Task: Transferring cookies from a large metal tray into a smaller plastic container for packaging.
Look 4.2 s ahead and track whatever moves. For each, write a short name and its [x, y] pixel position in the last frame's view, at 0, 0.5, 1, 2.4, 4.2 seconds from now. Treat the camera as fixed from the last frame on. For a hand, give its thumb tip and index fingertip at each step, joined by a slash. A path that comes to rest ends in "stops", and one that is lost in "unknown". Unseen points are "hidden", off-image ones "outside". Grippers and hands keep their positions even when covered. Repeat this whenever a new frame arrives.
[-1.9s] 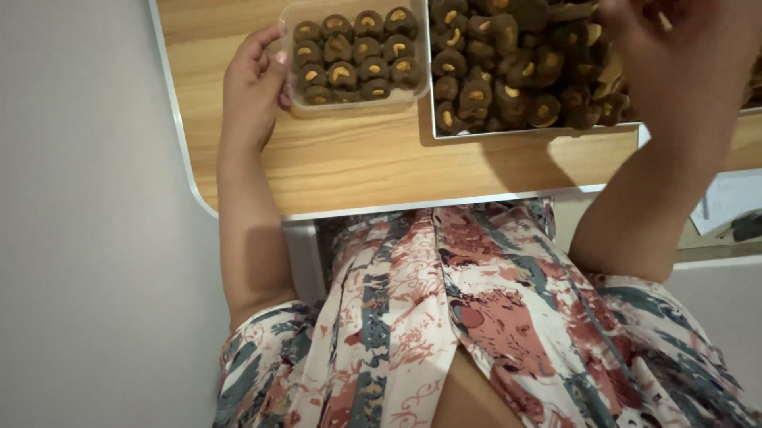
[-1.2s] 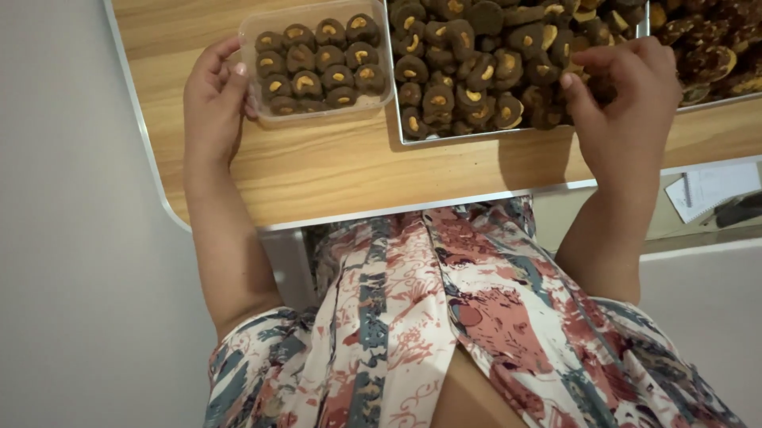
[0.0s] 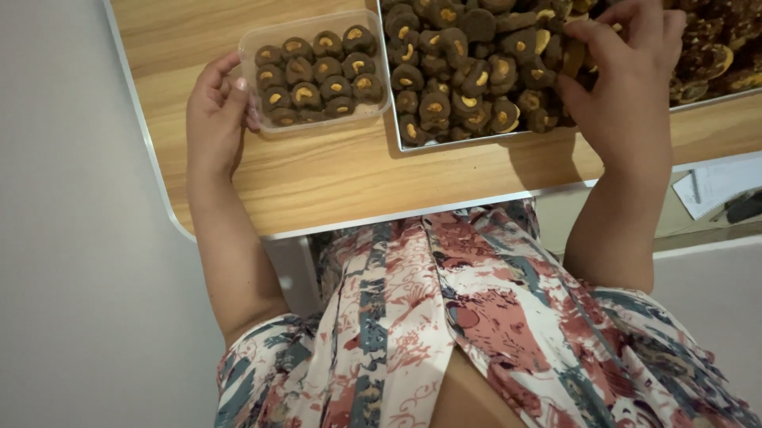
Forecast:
right hand: [571, 71]/[574, 25] [568, 74]/[579, 20] [539, 98]/[566, 51] [566, 182]/[572, 162] outside/[757, 244]

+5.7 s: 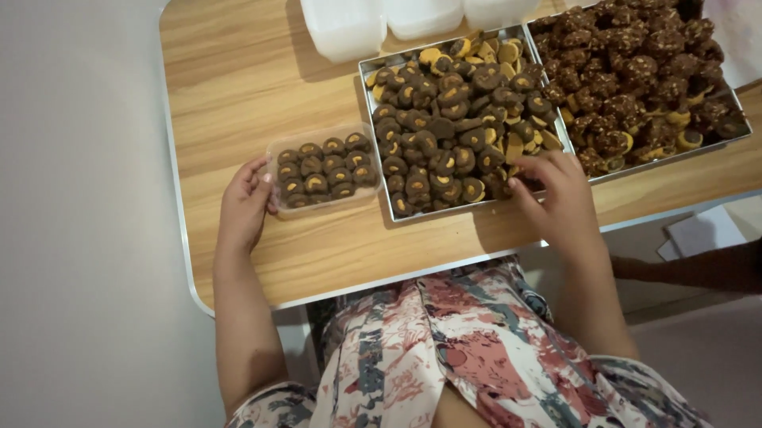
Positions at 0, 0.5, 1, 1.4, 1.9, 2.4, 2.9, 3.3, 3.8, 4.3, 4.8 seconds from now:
round chocolate cookie with cashew: hidden hidden hidden hidden hidden hidden [512, 146] [505, 150] [415, 150] [351, 170] [362, 177]
right hand: [509, 182]/[512, 165] [514, 126]/[512, 111] [530, 94]/[533, 70] [523, 95]/[522, 71] [528, 108]/[533, 85] [522, 138]/[529, 121] [510, 160]/[518, 137] [501, 163]/[510, 140] [420, 159]/[423, 137] [358, 178]/[352, 159] [368, 182]/[363, 165]

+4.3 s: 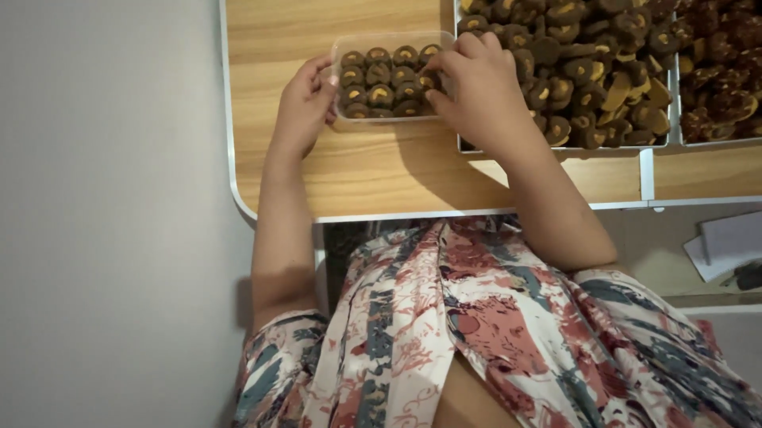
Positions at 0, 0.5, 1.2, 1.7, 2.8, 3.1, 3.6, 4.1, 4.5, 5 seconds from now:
round chocolate cookie with cashew: [426, 82] [430, 96] stops
round chocolate cookie with cashew: hidden hidden hidden hidden hidden hidden [532, 65] [526, 69] [509, 55] hidden
right hand: [432, 93]/[430, 69] [436, 103]/[434, 82] [445, 106]/[440, 100] [462, 100]/[452, 84] [520, 78]/[538, 39] [518, 82]/[534, 41] [519, 81]/[535, 49] [518, 82]/[528, 55] [509, 65]/[519, 39] unknown

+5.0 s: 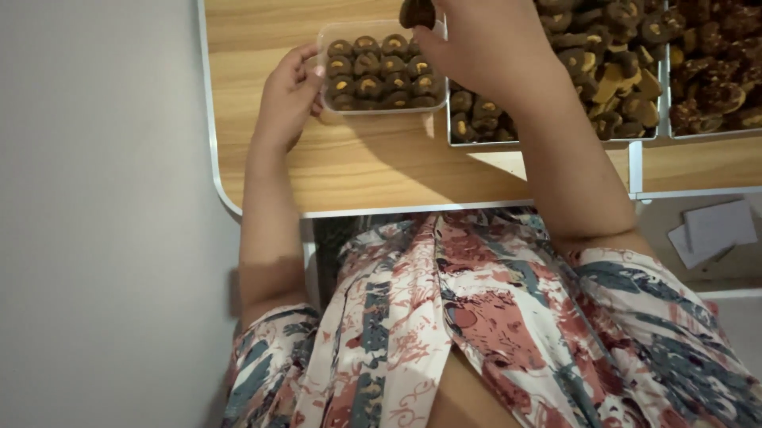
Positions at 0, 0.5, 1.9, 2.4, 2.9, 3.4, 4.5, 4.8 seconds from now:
left hand: [320, 69]/[323, 48] [323, 65]/[328, 46] [320, 67]/[321, 47] [315, 66]/[317, 44] [307, 65]/[310, 43] [303, 66]/[306, 45] [305, 68]/[307, 45] [310, 66]/[312, 43]

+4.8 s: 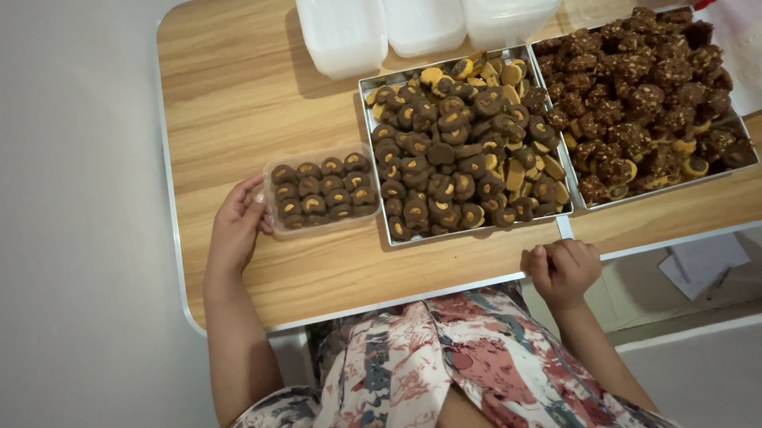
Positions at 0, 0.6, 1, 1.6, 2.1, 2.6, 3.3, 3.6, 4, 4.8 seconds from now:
right hand: [541, 245]/[542, 259] [540, 245]/[542, 257] [543, 243]/[544, 256] [542, 243]/[544, 255] [543, 243]/[545, 256] [542, 243]/[544, 255] [543, 243]/[544, 255] [542, 243]/[543, 254] [544, 246]/[545, 259] [488, 125]/[492, 129]

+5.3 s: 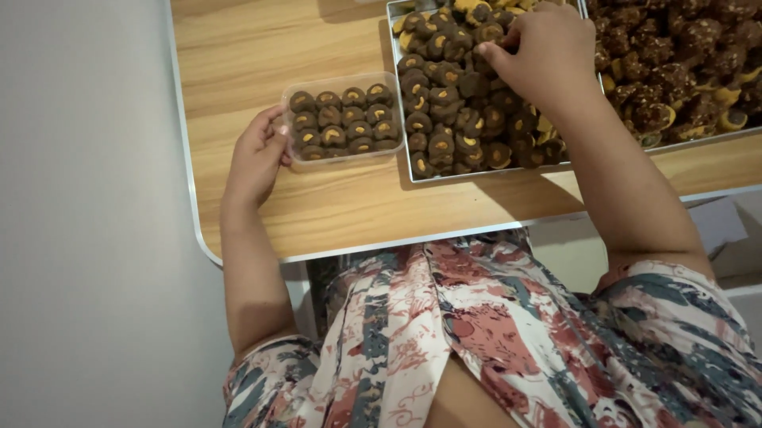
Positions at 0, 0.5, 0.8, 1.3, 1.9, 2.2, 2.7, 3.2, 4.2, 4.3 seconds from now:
round chocolate cookie with cashew: hidden [487, 39] [478, 43] [420, 42] [329, 97] stops
right hand: [480, 42]/[513, 53] [480, 52]/[496, 41] [472, 54]/[485, 49] [418, 48]/[433, 46] [343, 89]/[336, 81] [337, 82]/[331, 77] [345, 75]/[332, 76] [456, 44]/[471, 45] [522, 86]/[519, 66] [521, 88]/[517, 68]

